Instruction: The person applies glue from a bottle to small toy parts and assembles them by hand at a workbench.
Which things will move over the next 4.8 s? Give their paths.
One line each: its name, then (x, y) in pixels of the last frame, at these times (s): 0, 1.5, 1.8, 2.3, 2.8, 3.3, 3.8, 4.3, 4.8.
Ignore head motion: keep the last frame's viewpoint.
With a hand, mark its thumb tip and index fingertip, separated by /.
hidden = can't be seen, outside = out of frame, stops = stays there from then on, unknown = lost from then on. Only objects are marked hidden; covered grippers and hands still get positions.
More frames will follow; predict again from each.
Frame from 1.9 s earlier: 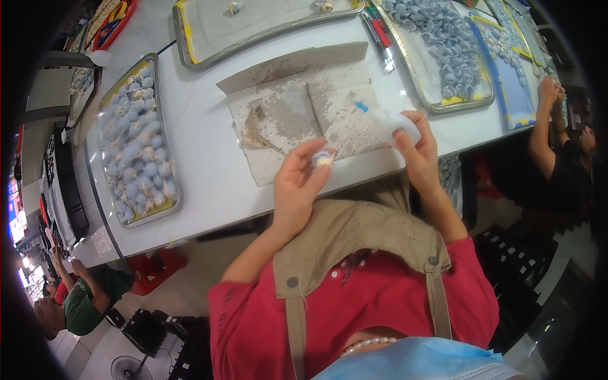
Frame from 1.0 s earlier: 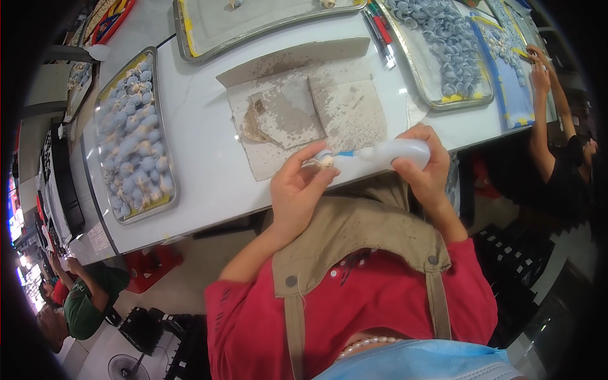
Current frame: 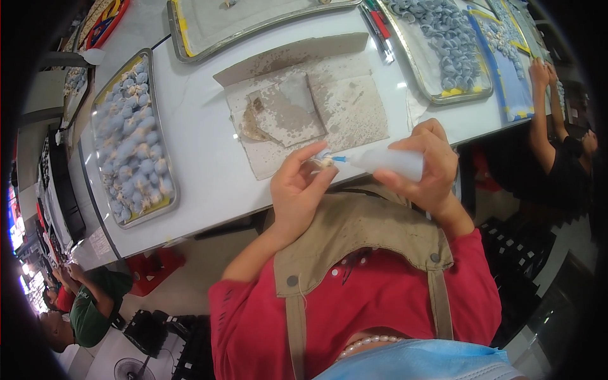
white glue bottle with blue nozzle: (389, 163) (366, 102) (356, 124) stops
small blue and cream toy figure: (323, 161) (323, 154) (329, 152) (333, 152) (336, 152) (325, 148) (333, 151) (343, 158) (341, 160)
small blue toy shell piece: hidden hidden hidden hidden (446, 60) (424, 77) (384, 134) (350, 163) (345, 160)
right hand: (378, 169)/(399, 148) (378, 98)/(380, 95) (469, 54)/(471, 50) (451, 59)/(450, 52) (438, 60)/(445, 50) (423, 84)/(422, 73) (388, 151)/(386, 129) (356, 174)/(356, 155) (357, 170)/(359, 160)

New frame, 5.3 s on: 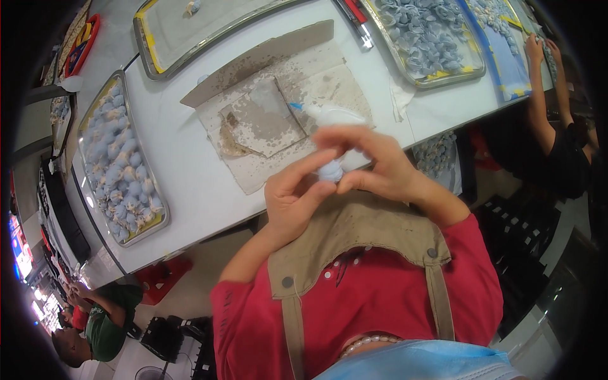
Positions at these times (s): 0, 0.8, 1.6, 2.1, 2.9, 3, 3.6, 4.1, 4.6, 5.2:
white glue bottle with blue nozzle: (334, 117) (334, 117) (337, 119) (331, 120) (326, 117) (327, 117) (333, 115) (352, 114) (383, 143) (372, 161)
small blue and cream toy figure: (330, 173) (323, 184) (199, 76) (194, 52) (176, 107) (138, 125) hidden hidden hidden hidden
small blue toy shell piece: (331, 171) (324, 184) (200, 76) (192, 50) (171, 107) (135, 126) hidden hidden hidden hidden
small blue and cream toy figure: (193, 8) (193, 8) (193, 8) (193, 8) (193, 8) (193, 8) (212, 23) (239, 47) (303, 154) (304, 161)
left hand: (328, 182)/(328, 153) (322, 194)/(326, 172) (184, 82)/(193, 62) (193, 55)/(204, 45) (175, 117)/(165, 89) (148, 130)/(132, 110) (198, 5)/outside (222, 52)/(231, 34) (309, 165)/(299, 139) (315, 174)/(302, 147)
right hand: (338, 178)/(330, 135) (328, 199)/(313, 166) (342, 137)/(344, 102) (333, 139)/(337, 100) (327, 136)/(332, 98) (328, 136)/(333, 98) (328, 132)/(338, 95) (345, 131)/(354, 113) (381, 147)/(393, 124) (359, 169)/(382, 143)

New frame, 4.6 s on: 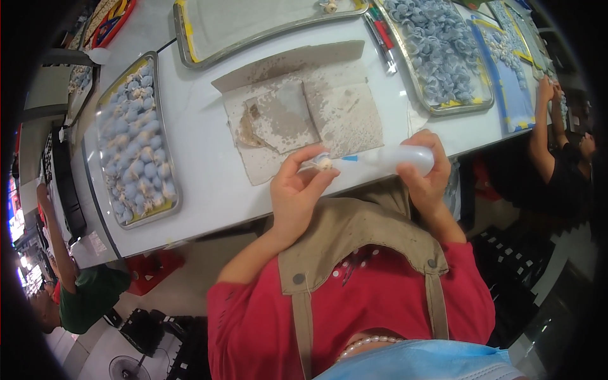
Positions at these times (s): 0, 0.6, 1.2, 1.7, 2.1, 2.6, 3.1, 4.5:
white glue bottle with blue nozzle: (399, 159) (389, 173) (395, 168) (390, 136) (359, 112) stops
small blue and cream toy figure: (323, 162) (324, 169) (324, 166) (323, 163) (323, 163) (336, 161) (334, 146) (350, 175)
small blue toy shell piece: hidden hidden hidden hidden hidden hidden (349, 143) (351, 174)
left hand: (328, 173)/(321, 148) (332, 182)/(323, 156) (328, 176)/(320, 154) (327, 174)/(318, 152) (326, 174)/(319, 150) (337, 172)/(333, 149) (336, 158)/(329, 133) (346, 186)/(348, 154)
right hand: (396, 163)/(408, 144) (375, 180)/(398, 159) (380, 173)/(402, 156) (383, 141)/(393, 129) (414, 79)/(413, 72) (434, 70)/(424, 57) (354, 160)/(356, 150) (355, 190)/(345, 139)

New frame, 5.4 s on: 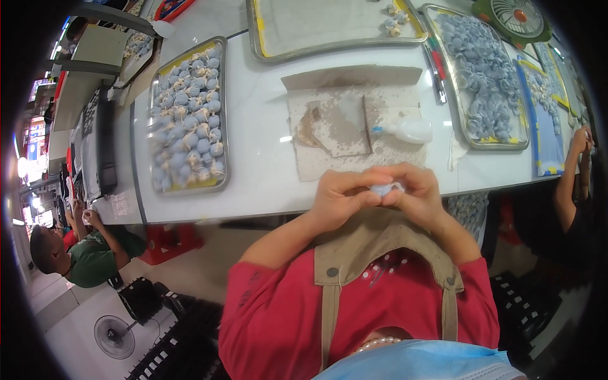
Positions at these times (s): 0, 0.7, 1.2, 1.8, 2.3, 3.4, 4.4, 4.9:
white glue bottle with blue nozzle: (409, 131) (408, 132) (405, 132) (405, 141) (405, 141) (408, 139) (440, 172) (436, 192)
small blue and cream toy figure: hidden hidden hidden hidden hidden (372, 161) (376, 174) (373, 178)
small blue and cream toy figure: hidden outside outside outside (304, 8) hidden hidden hidden
left hand: (376, 197)/(384, 180) (316, 22)/(314, 17) (370, 26)/(369, 18) (321, 1)/outside (310, 17)/(306, 13) (371, 171)/(369, 145) (379, 183)/(378, 161) (376, 190)/(373, 165)
right hand: (382, 199)/(375, 173) (424, 138)/(426, 128) (429, 127)/(432, 114) (353, 5)/outside (358, 5)/outside (415, 147)/(420, 128) (440, 175)/(450, 159) (425, 196)/(446, 178)

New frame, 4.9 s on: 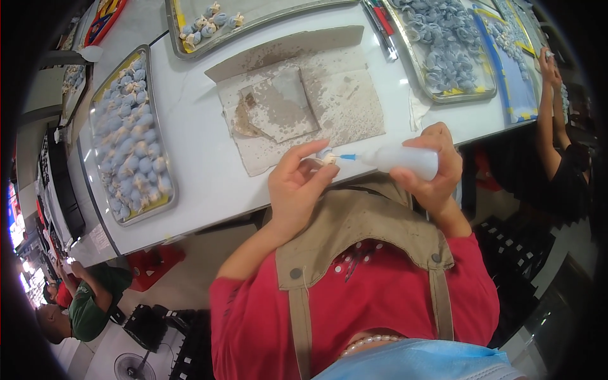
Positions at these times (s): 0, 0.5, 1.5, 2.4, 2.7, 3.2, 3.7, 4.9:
white glue bottle with blue nozzle: (401, 161) (394, 164) (394, 158) (347, 125) stops
small blue and cream toy figure: (327, 158) (326, 161) (326, 157) (329, 154) (335, 153) (334, 156) (331, 159) (349, 181)
small blue toy shell piece: hidden hidden hidden (414, 37) (396, 69) (342, 161) (335, 160) (350, 180)
left hand: (332, 170)/(324, 143) (332, 172)/(323, 145) (328, 166)/(322, 144) (332, 168)/(324, 141) (338, 166)/(331, 138) (342, 172)/(335, 137) (338, 172)/(331, 140) (343, 190)/(348, 168)
right hand: (389, 168)/(410, 143) (379, 170)/(400, 148) (382, 162)/(403, 144) (423, 38)/(416, 30) (426, 33)/(420, 21) (353, 171)/(350, 159) (351, 169)/(351, 158) (349, 195)/(331, 160)

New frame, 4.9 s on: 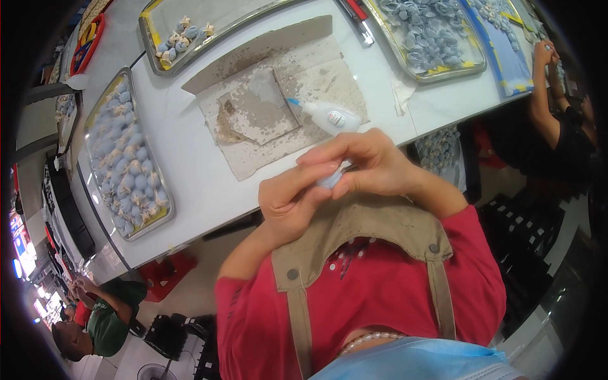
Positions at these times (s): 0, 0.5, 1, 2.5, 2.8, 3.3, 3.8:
white glue bottle with blue nozzle: (332, 117) (332, 117) (333, 115) (366, 155) (372, 152) (370, 130) (325, 112)
small blue and cream toy figure: (331, 178) (239, 146) hidden hidden hidden hidden hidden
small blue toy shell piece: (332, 177) (240, 145) hidden hidden hidden hidden hidden
small blue and cream toy figure: hidden hidden (170, 54) (299, 158) (301, 156) (295, 153) (287, 154)
left hand: (327, 188)/(329, 165) (239, 158)/(228, 139) (170, 57)/(164, 50) (308, 167)/(301, 144) (306, 165)/(297, 142) (298, 162)/(288, 140) (294, 172)/(274, 147)
right hand: (332, 192)/(310, 159) (317, 161)/(305, 133) (340, 124)/(346, 99) (355, 162)/(374, 138) (363, 157)/(383, 136) (358, 132)/(375, 114) (393, 34)/(393, 26)

